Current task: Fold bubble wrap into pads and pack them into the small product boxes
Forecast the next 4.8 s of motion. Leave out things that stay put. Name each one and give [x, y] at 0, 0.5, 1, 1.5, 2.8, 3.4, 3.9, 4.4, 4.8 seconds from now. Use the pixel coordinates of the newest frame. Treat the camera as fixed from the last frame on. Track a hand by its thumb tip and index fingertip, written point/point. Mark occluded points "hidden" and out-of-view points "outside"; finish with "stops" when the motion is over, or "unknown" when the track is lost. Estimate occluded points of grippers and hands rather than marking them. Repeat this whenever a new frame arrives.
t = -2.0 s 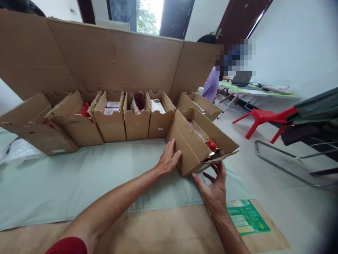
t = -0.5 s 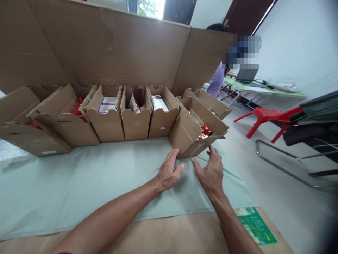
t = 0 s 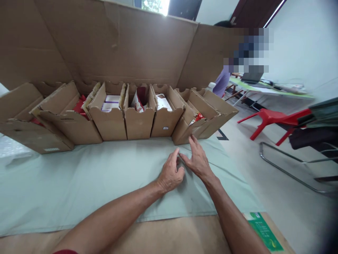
cardboard box with red foil packets: [191, 120] [191, 119] [184, 114] stops
cardboard box with white carton: [166, 112] [166, 112] [166, 112] [166, 112] [238, 245] [122, 147] [126, 140] [119, 144] [119, 144]
bubble wrap sheet: hidden hidden hidden hidden outside outside outside outside [23, 191]
left hand: [181, 168]/[179, 149] [180, 169]/[180, 149] [181, 169]/[179, 149] [181, 169]/[180, 150] [158, 220]/[163, 182] [98, 160]/[101, 146] [12, 163]/[7, 147] outside outside
right hand: [181, 152]/[187, 136] [181, 150]/[183, 134] [183, 142]/[180, 133] [175, 133]/[175, 118] [234, 251]/[238, 227] [146, 161]/[152, 149] [148, 164]/[152, 157] [147, 165]/[151, 157] [156, 169]/[160, 165]

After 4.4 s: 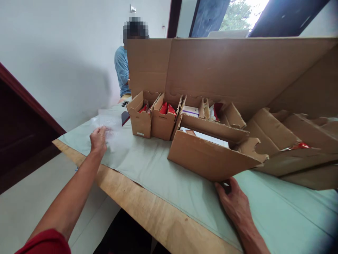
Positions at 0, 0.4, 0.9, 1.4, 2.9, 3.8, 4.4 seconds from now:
bubble wrap sheet: [112, 131] [131, 156] [116, 156] stops
bubble wrap sheet: hidden [101, 126] [101, 126] [103, 126] [190, 212] [188, 209] [131, 149]
left hand: [108, 125]/[109, 129] [127, 144]/[127, 148] [109, 128]/[104, 120] [97, 128]/[97, 130] [154, 206]/[160, 200] [154, 190]/[151, 191] [92, 132]/[92, 132]
right hand: [216, 182]/[218, 176] [227, 191]/[227, 190] [220, 198]/[218, 197] [225, 201]/[220, 197] [224, 207]/[218, 191] [214, 210]/[214, 213] [198, 200]/[197, 199]

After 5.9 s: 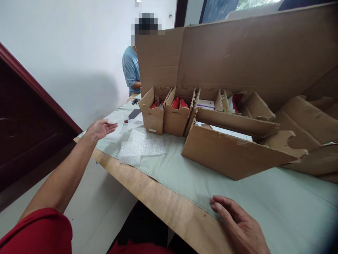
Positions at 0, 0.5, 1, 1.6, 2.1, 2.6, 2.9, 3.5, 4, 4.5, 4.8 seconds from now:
bubble wrap sheet: [116, 121] [125, 131] stops
long bubble wrap sheet: hidden [136, 124] [136, 124] [132, 123] [129, 103] [132, 115] [134, 121] [156, 169] [219, 209] [208, 200] [208, 199]
left hand: [110, 120]/[111, 119] [119, 126]/[116, 130] [125, 125]/[122, 119] [128, 122]/[128, 117] [121, 99]/[120, 99] [125, 106]/[121, 106] [127, 111]/[124, 110] [152, 156]/[148, 153] [187, 217]/[192, 205] [174, 163]/[174, 154] [157, 160]/[157, 153]
right hand: [215, 202]/[211, 199] [215, 202]/[211, 199] [215, 200]/[211, 198] [214, 198]/[211, 197] [215, 199]/[212, 198] [214, 201]/[210, 199] [214, 201]/[211, 199] [214, 192]/[239, 162] [263, 203]/[256, 196] [278, 238]/[283, 229] [277, 239]/[281, 225]

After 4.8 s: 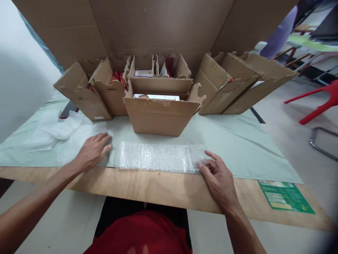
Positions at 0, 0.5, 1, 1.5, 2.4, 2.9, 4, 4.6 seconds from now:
bubble wrap sheet: [90, 135] [86, 141] stops
long bubble wrap sheet: [163, 157] [164, 160] [174, 165] [175, 167] [166, 164] [168, 166] [165, 163] [165, 162]
left hand: [111, 145]/[111, 138] [147, 174]/[150, 164] [152, 165]/[155, 165] [152, 158]/[154, 162] [146, 147]/[152, 141] [149, 165]/[151, 161] [146, 183]/[148, 164] [121, 176]/[138, 168]
right hand: [200, 162]/[203, 151] [202, 163]/[200, 163] [210, 164]/[211, 175] [211, 161]/[208, 167] [199, 159]/[196, 153] [206, 156]/[209, 146] [184, 182]/[180, 173] [209, 178]/[194, 170]

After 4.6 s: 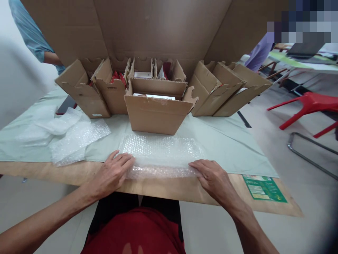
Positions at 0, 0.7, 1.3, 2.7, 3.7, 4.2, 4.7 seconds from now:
long bubble wrap sheet: [161, 158] [155, 151] [154, 151] [129, 174] [123, 148] [124, 150] [130, 157]
left hand: [119, 170]/[136, 163] [120, 154]/[117, 159] [117, 153]/[113, 158] [119, 157]/[124, 153] [116, 165]/[114, 151] [116, 164]/[114, 152] [115, 173]/[118, 167]
right hand: [200, 172]/[187, 165] [190, 148]/[190, 145] [185, 145]/[187, 147] [141, 209]/[133, 204] [129, 153]/[132, 148] [136, 173]/[129, 168] [131, 168]/[128, 168]

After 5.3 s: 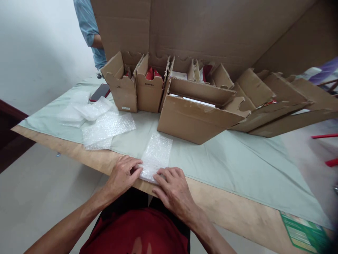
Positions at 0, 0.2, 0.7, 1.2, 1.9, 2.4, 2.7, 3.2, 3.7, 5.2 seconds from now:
cardboard box with white carton: [196, 114] [196, 114] [196, 114] [196, 114] [196, 114] [196, 114] [196, 114] [201, 115] [196, 114] [171, 111]
long bubble wrap sheet: [155, 158] [156, 156] [157, 149] [154, 166] [164, 162] [179, 170] [235, 151] [247, 103] [228, 120] [222, 110]
left hand: [140, 167]/[143, 165] [143, 171]/[146, 165] [142, 154]/[140, 145] [155, 162]/[156, 154] [162, 168]/[162, 155] [174, 177]/[179, 155] [179, 120]/[187, 100] [176, 115]/[184, 115] [175, 119]/[183, 117] [164, 120]/[156, 107]
right hand: [155, 184]/[153, 180] [158, 174]/[153, 172] [162, 162]/[159, 157] [165, 168]/[164, 159] [162, 172]/[166, 154] [185, 171]/[183, 163] [252, 152]/[255, 141] [269, 103]/[258, 96] [240, 117]/[227, 118] [221, 134]/[218, 123]

